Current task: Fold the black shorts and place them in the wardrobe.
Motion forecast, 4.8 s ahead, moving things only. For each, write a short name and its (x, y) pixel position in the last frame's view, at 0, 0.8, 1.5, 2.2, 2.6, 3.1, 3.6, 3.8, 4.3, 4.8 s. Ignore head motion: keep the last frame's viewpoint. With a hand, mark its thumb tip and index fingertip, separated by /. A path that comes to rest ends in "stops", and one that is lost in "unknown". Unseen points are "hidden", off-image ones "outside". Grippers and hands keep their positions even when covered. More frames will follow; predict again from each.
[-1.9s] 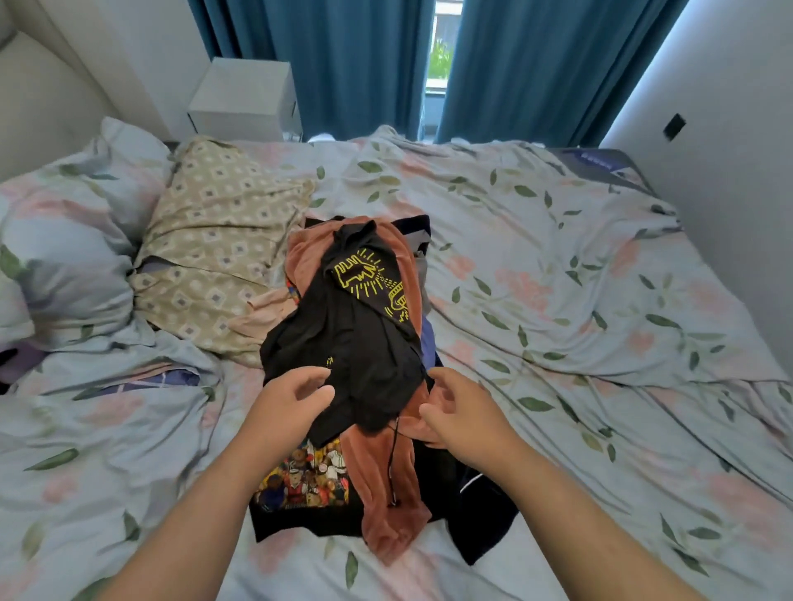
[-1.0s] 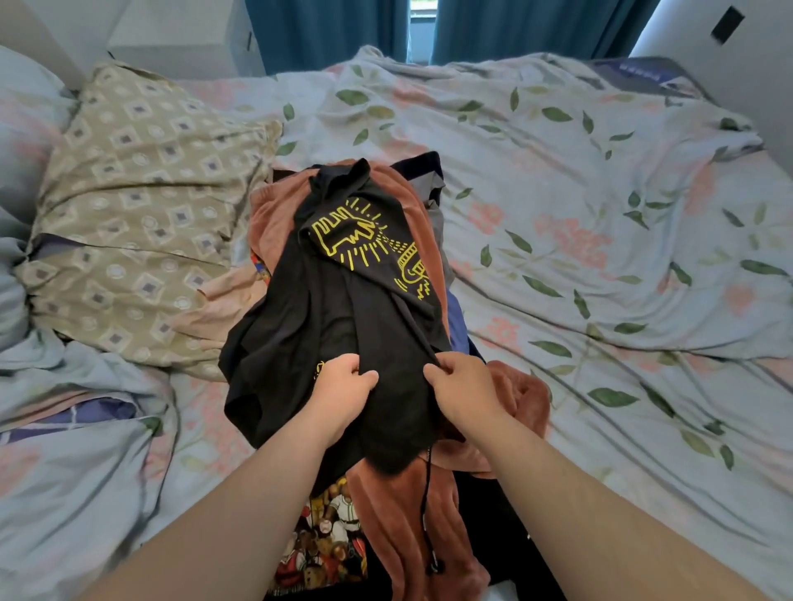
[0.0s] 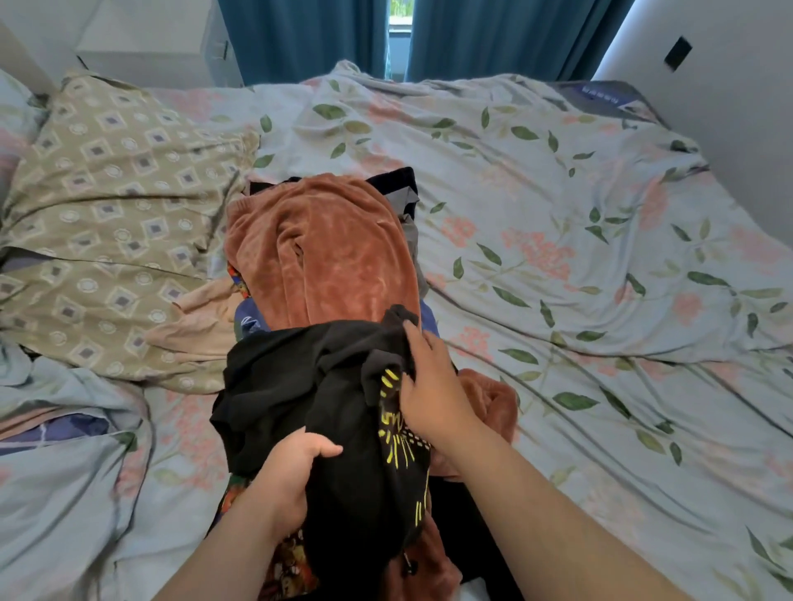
black shorts with yellow print: (335, 403) (403, 441) (398, 479) (417, 415) (474, 557) hidden hidden hidden hidden hidden
left hand: (339, 459)/(343, 437) (309, 428)/(289, 422) (305, 460)/(299, 471) (359, 401)/(383, 400) (413, 301)/(421, 290) unknown
right hand: (403, 379)/(396, 323) (555, 362)/(545, 383) (419, 416)/(412, 422) (355, 511)/(386, 421) (519, 363)/(510, 393) unknown

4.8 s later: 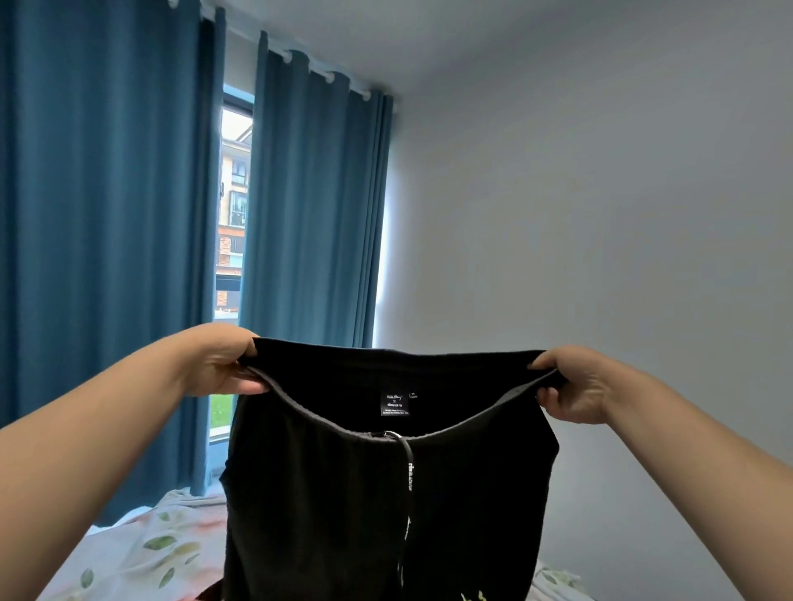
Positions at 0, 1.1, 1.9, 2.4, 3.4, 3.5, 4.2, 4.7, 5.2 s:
black shorts with yellow print: (387, 483) (400, 482) (379, 497) (401, 521) outside outside outside outside outside
left hand: (249, 365)/(273, 364) (277, 356)/(279, 364) (378, 381)/(400, 366) (365, 447)/(372, 450) (462, 582)/(460, 568) (482, 587)/(479, 574) outside outside outside
right hand: (528, 374)/(532, 375) (522, 378)/(508, 384) (432, 370)/(403, 379) (436, 399)/(432, 398) (496, 593)/(481, 583) (513, 593)/(502, 589) outside outside outside

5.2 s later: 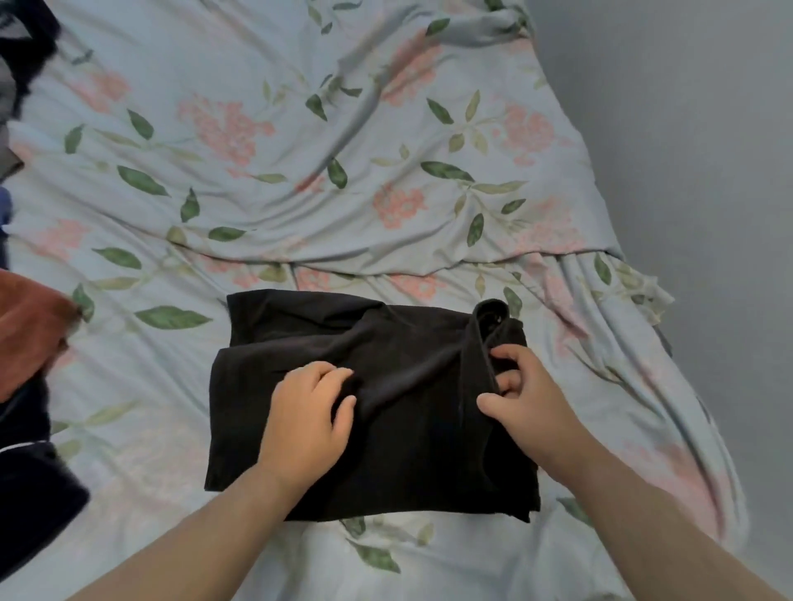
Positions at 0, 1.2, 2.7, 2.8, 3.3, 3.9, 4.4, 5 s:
black shorts with yellow print: (378, 409) (311, 390) (336, 433) (316, 435) (265, 428) (207, 445) hidden hidden
left hand: (347, 397)/(343, 371) (185, 332)/(233, 350) (306, 345)/(344, 351) (264, 341)/(327, 356) (248, 407)/(223, 402) (159, 377)/(219, 384) unknown
right hand: (478, 402)/(486, 354) (208, 409)/(237, 351) (354, 427)/(350, 350) (301, 420)/(309, 342) (293, 391)/(300, 353) (235, 349)/(240, 347) unknown

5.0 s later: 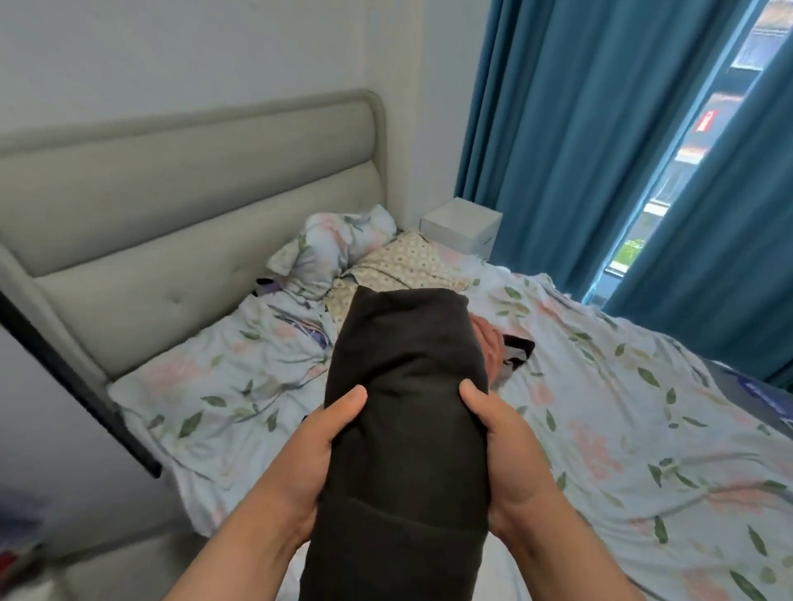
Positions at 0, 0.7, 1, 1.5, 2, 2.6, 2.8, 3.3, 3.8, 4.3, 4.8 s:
black shorts with yellow print: (403, 446) (72, 543) outside hidden outside outside hidden hidden hidden hidden hidden
left hand: (371, 397)/(402, 406) outside unknown
right hand: (452, 384)/(421, 378) (120, 422)/(103, 342) outside outside outside outside unknown

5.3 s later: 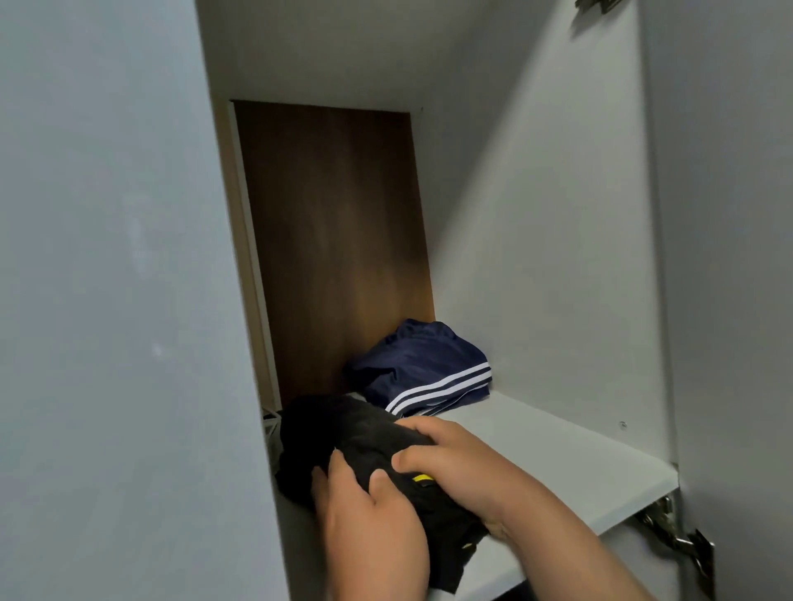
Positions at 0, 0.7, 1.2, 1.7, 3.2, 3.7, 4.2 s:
black shorts with yellow print: (372, 456) (356, 424) (339, 401) (337, 388) (375, 422) stops
left hand: (370, 470)/(336, 439) (357, 415)/(338, 424) (346, 407)/(309, 417) (344, 415)/(321, 428) (532, 445)/(521, 418) outside/(660, 553) outside
right hand: (398, 461)/(380, 448) (388, 441)/(387, 406) (375, 423)/(373, 403) (369, 414)/(372, 407) (578, 442)/(574, 398) outside/(758, 593) outside

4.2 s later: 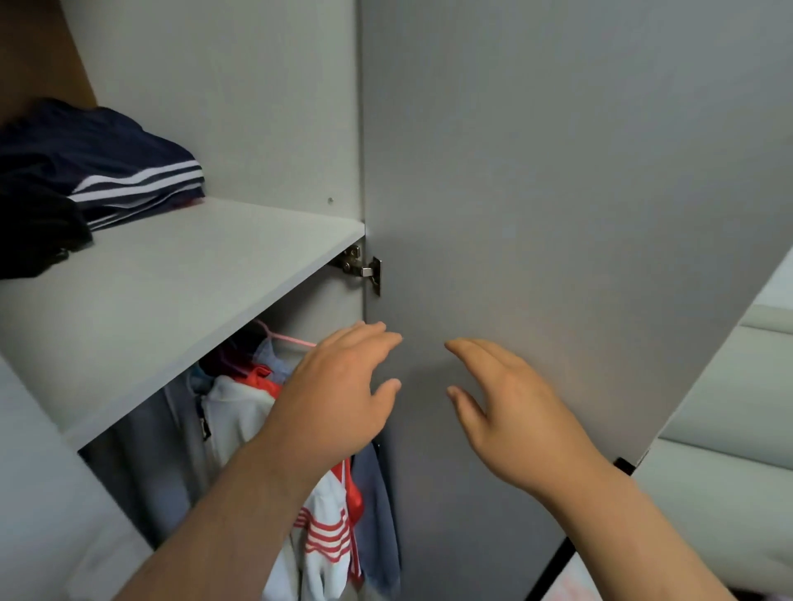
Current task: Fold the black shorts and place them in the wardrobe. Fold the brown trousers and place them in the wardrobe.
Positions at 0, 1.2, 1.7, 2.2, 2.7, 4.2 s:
left hand: (391, 379)/(396, 330) outside outside unknown
right hand: (454, 389)/(448, 342) outside unknown

